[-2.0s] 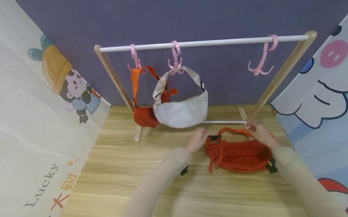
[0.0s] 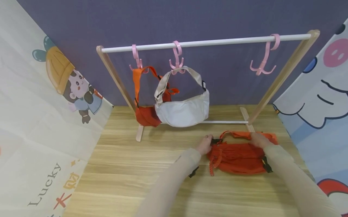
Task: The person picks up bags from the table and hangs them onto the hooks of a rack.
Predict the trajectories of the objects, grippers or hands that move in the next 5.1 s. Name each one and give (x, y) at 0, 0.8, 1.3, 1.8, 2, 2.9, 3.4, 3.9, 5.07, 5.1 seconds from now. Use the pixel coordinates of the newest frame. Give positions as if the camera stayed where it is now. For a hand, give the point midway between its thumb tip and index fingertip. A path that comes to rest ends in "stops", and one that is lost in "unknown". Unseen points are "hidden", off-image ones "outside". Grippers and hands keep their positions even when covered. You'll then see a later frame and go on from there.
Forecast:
large red-orange waist bag: (239, 157) (230, 161) (226, 162) (227, 162) (227, 162) (227, 164) (227, 166) (226, 166) (228, 156) (228, 155)
left hand: (214, 143) (203, 144) (199, 145) (203, 142) (206, 142) (210, 143) (207, 143) (208, 140) (212, 135) (212, 134)
right hand: (253, 143) (245, 147) (241, 148) (242, 145) (242, 144) (241, 147) (238, 147) (238, 141) (247, 128) (248, 128)

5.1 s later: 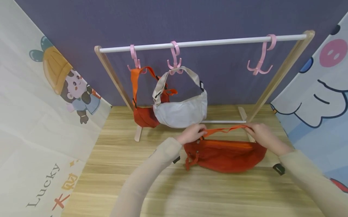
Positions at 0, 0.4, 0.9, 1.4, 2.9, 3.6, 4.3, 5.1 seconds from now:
large red-orange waist bag: (226, 155) (228, 148) (233, 142) (241, 134) (253, 108) (253, 104) (251, 106) (249, 103)
left hand: (210, 134) (213, 130) (218, 122) (223, 110) (236, 73) (239, 64) (237, 67) (234, 62)
right hand: (245, 128) (250, 122) (258, 114) (269, 102) (288, 64) (288, 58) (285, 60) (280, 58)

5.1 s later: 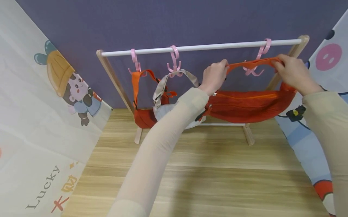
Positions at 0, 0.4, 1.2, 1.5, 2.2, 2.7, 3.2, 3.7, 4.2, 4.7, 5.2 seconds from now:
large red-orange waist bag: (247, 105) (247, 107) (244, 103) (242, 104) (243, 110) (243, 111) (246, 117) (249, 117) (249, 116) (247, 118) (247, 114)
left hand: (232, 66) (232, 65) (229, 60) (226, 59) (227, 67) (229, 68) (232, 72) (238, 81) (245, 76) (251, 69) (251, 66)
right hand: (277, 61) (278, 61) (274, 62) (271, 65) (271, 72) (271, 74) (272, 75) (272, 76) (268, 75) (269, 74) (269, 73)

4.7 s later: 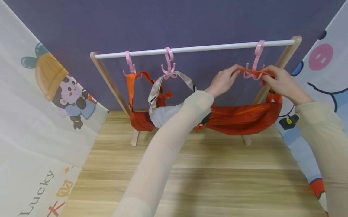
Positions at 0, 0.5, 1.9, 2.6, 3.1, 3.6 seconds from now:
left hand: (246, 69) (245, 67) (237, 83) (229, 87) (228, 89) unknown

